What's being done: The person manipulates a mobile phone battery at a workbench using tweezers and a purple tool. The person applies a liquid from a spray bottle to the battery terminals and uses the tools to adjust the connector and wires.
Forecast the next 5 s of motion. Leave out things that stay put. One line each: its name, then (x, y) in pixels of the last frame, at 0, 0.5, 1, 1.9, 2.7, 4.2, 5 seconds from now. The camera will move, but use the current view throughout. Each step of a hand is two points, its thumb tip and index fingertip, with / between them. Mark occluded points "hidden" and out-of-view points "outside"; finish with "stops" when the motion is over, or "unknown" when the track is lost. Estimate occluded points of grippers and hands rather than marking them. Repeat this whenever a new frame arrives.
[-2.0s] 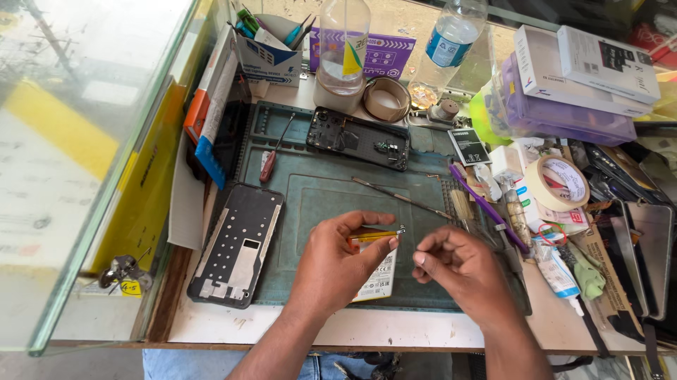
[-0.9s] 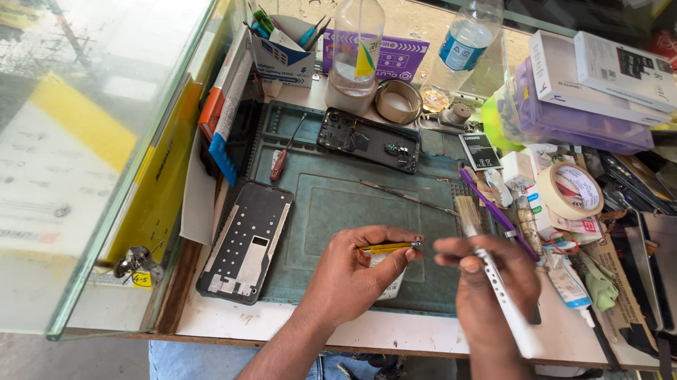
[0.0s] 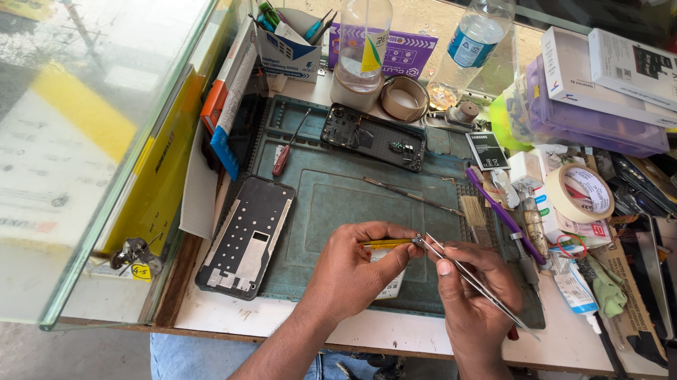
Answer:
metal tweezers: (478, 285) (473, 283) (474, 284) (478, 283) (472, 282) (476, 265) (491, 316)
right hand: (443, 265)/(452, 249) (439, 262)/(449, 246) (442, 264)/(453, 250) (444, 263)/(452, 248) (438, 262)/(449, 248) (454, 258)/(471, 263) (450, 82)/(475, 47)

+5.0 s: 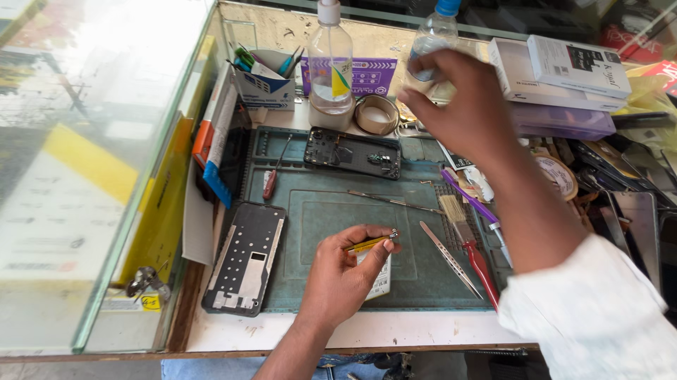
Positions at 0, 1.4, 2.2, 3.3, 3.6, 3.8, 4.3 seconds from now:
phone battery with yellow edge: (374, 268) (361, 261) (375, 262) (367, 271) stops
clear spray bottle: (330, 65) (455, 279) (443, 312) (443, 162) (351, 47) (339, 61) (327, 67)
left hand: (390, 243)/(394, 236) (368, 233)/(378, 218) (395, 245)/(405, 226) (373, 237)/(381, 226) (374, 247)/(383, 233) stops
right hand: (402, 97)/(418, 67) (468, 283)/(521, 167) (423, 313)/(444, 219) (421, 166)/(520, 36) (314, 58)/outside (306, 70)/(357, 2) (399, 157)/(407, 147)

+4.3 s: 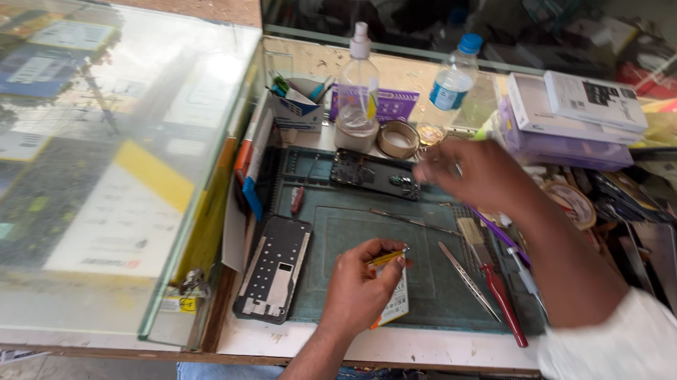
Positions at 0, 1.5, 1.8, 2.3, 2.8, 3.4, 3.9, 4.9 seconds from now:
metal tweezers: (469, 281) (455, 241) (453, 251) (452, 248) (467, 251) (450, 258) stops
purple toothbrush: (502, 236) (502, 236) (502, 236) (502, 236) (502, 236) (519, 229) (454, 287) (481, 273)
right hand: (422, 178)/(429, 169) (456, 272)/(463, 257) (445, 279)/(455, 270) (443, 277)/(454, 270) (479, 274)/(457, 254) (514, 223)/(503, 215) (430, 292)/(430, 284) (465, 267)/(456, 281)

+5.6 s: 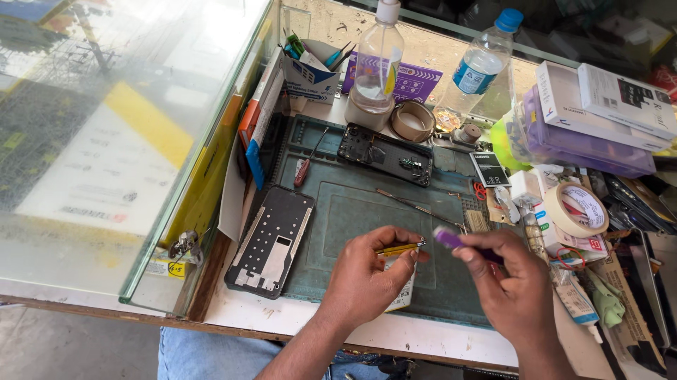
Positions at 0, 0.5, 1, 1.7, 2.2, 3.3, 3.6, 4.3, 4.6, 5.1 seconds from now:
purple toothbrush: (487, 254) (478, 251) (475, 247) (484, 233) (486, 232) (469, 233) (475, 229) (477, 232) (494, 222) (494, 225)
right hand: (464, 252)/(463, 237) (458, 259)/(455, 249) (457, 253)/(456, 246) (455, 247)/(452, 238) (452, 244)/(454, 238) (447, 247)/(450, 243) (453, 245)/(455, 236) (456, 246)/(458, 237) (460, 241)/(463, 236) (454, 239)/(459, 238)

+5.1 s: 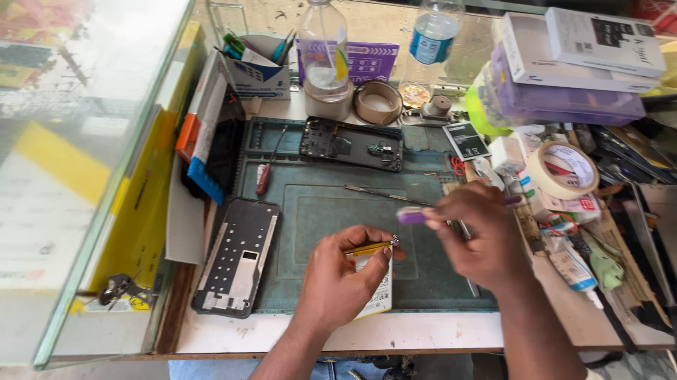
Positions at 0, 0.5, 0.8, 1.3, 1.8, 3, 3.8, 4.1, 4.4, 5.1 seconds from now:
metal tweezers: (463, 259) (463, 259) (463, 259) (463, 259) (463, 259) (463, 259) (463, 259) (454, 246) (453, 245) (448, 292)
purple toothbrush: (461, 208) (463, 207) (457, 218) (452, 221) (450, 227) (518, 192) (484, 225) stops
right hand: (425, 228)/(428, 227) (428, 231)/(429, 230) (431, 234)/(434, 230) (428, 237)/(430, 233) (425, 241)/(429, 239) (497, 192)/(495, 172) (441, 233)/(446, 213) (448, 246)/(458, 239) (454, 227)/(460, 204) (423, 271)/(426, 255)

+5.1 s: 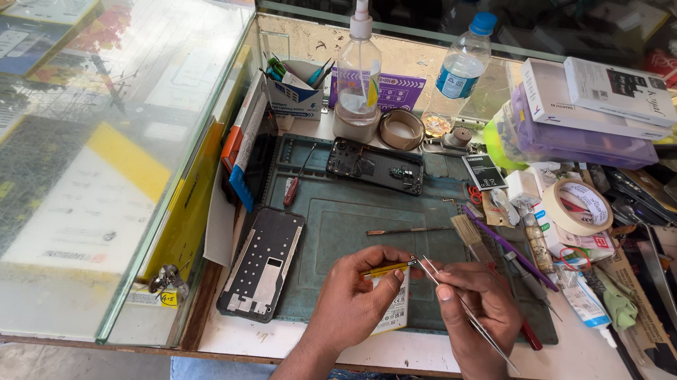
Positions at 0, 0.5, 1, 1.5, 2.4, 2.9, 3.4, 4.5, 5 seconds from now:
phone battery with yellow edge: (391, 300) (393, 301) (392, 300) (392, 300) (392, 300) (392, 300) (391, 300) (400, 288) (375, 286)
metal tweezers: (465, 310) (467, 314) (466, 312) (466, 310) (465, 312) (465, 311) (462, 310) (513, 301) (498, 312)
left hand: (398, 273)/(409, 262) (401, 274)/(412, 264) (401, 276)/(413, 263) (400, 276)/(411, 264) (401, 275)/(412, 263) (399, 276)/(411, 264) (401, 274)/(411, 260) (426, 297)/(416, 282) (409, 306)/(409, 281)
right hand: (441, 289)/(444, 274) (436, 288)/(441, 275) (435, 287)/(440, 276) (436, 285)/(442, 277) (435, 286)/(440, 277) (435, 285)/(440, 276) (434, 285)/(441, 278) (485, 280)/(488, 262) (468, 285)/(470, 271)

